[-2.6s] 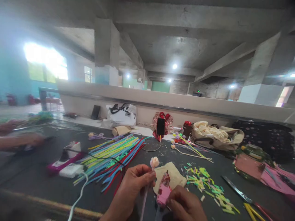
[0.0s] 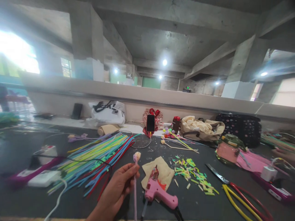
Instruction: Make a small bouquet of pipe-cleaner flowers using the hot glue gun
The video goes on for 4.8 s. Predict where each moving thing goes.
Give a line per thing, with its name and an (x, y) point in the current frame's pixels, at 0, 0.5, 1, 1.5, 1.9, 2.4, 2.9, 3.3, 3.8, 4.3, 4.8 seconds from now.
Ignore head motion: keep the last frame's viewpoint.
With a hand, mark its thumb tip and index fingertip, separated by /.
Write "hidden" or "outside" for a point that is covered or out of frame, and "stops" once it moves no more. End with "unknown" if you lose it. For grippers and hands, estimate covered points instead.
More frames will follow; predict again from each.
short pale pipe-cleaner piece: hidden hidden hidden hidden hidden hidden hidden hidden hidden (194, 153) (184, 157)
left hand: (141, 168)/(137, 173) (142, 172)/(138, 177) stops

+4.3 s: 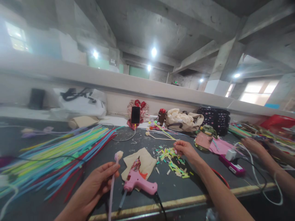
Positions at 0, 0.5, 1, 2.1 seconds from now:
short pale pipe-cleaner piece: (176, 143) (166, 147) (119, 164) hidden
left hand: (122, 166)/(117, 172) (121, 166)/(116, 173) (117, 165)/(117, 167) (116, 163)/(116, 168)
right hand: (174, 146)/(174, 146) (167, 149)/(166, 149) (124, 168)/(122, 165) (143, 188)/(142, 177)

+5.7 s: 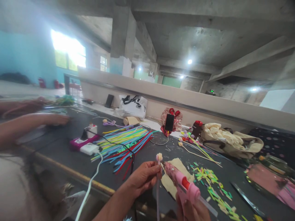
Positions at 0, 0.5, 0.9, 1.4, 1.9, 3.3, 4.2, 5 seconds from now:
pipe-cleaner flower with lilac stem: (159, 171) (158, 171) (156, 170) (161, 172) (167, 178) (166, 178) (165, 178) (162, 173)
short pale pipe-cleaner piece: hidden hidden hidden (174, 179) (171, 178) (172, 171) (169, 170) hidden
left hand: (162, 167)/(162, 172) (163, 167)/(161, 172) (161, 164)/(159, 170) (165, 168)/(163, 174) (170, 172)/(169, 183) (170, 174)/(172, 180) (169, 174)/(167, 182) (166, 169)/(166, 176)

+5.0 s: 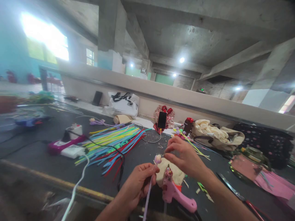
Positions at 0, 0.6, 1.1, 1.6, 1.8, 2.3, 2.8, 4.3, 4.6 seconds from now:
pipe-cleaner flower with lilac stem: (153, 172) (144, 163) (145, 165) (146, 167) (145, 165) (140, 152) (144, 161) (150, 166) (152, 166)
pink hot glue gun: (174, 192) (174, 192) (174, 192) (174, 192) (174, 192) (174, 192) (172, 192) (180, 178) (175, 175)
left hand: (158, 167)/(158, 174) (147, 159)/(148, 165) (148, 161)/(148, 167) (150, 163)/(150, 170) (148, 160)/(149, 165) (144, 149)/(145, 152) (146, 156)/(147, 160) (153, 159)/(154, 162) (153, 159)/(154, 161)
right hand: (167, 155)/(167, 157) (162, 178)/(158, 182) (161, 164)/(154, 152) (160, 165)/(152, 155) (164, 163)/(160, 148) unknown

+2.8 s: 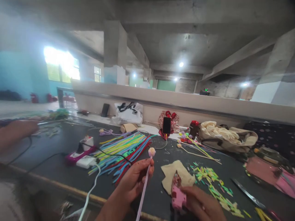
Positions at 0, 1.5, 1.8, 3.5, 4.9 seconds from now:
pipe-cleaner flower with lilac stem: (149, 166) (156, 171) (158, 171) (156, 170) hidden
pink hot glue gun: (178, 196) (186, 182) (181, 179) (184, 184) (181, 192)
left hand: (152, 161)/(153, 165) (158, 164)/(160, 167) (159, 164)/(160, 166) (157, 163)/(158, 164) unknown
right hand: (192, 197)/(184, 191) (191, 191)/(179, 196) (183, 188)/(175, 191) (189, 195)/(180, 198) (207, 173)/(205, 173)

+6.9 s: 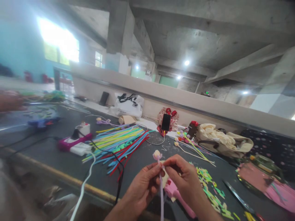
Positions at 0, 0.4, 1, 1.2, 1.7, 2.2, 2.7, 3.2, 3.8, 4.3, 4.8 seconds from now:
pipe-cleaner flower with lilac stem: (160, 171) (157, 170) (157, 171) (157, 170) (156, 171) (157, 174) (156, 175) (156, 177) (154, 167) (157, 164) (158, 163)
short lilac pipe-cleaner piece: (162, 165) (160, 163) (161, 165) (161, 163) (168, 157) (164, 161) (163, 163) (163, 165) hidden hidden hidden
left hand: (162, 166)/(162, 167) (161, 165)/(160, 168) (160, 166)/(160, 171) (160, 165)/(160, 172) (158, 166)/(159, 172) (159, 171)/(159, 176) (159, 172)/(159, 177) (159, 174)/(159, 178) (158, 162)/(156, 170) (162, 162)/(159, 169) (160, 164)/(160, 170)
right hand: (167, 168)/(164, 169) (163, 167)/(161, 167) (165, 164)/(162, 165) (165, 166)/(164, 166) (173, 153)/(174, 158) (168, 159)/(168, 162) (166, 160)/(166, 165) (165, 161)/(164, 168) (172, 164)/(166, 157) (169, 170)/(166, 153) (168, 171)/(165, 154)

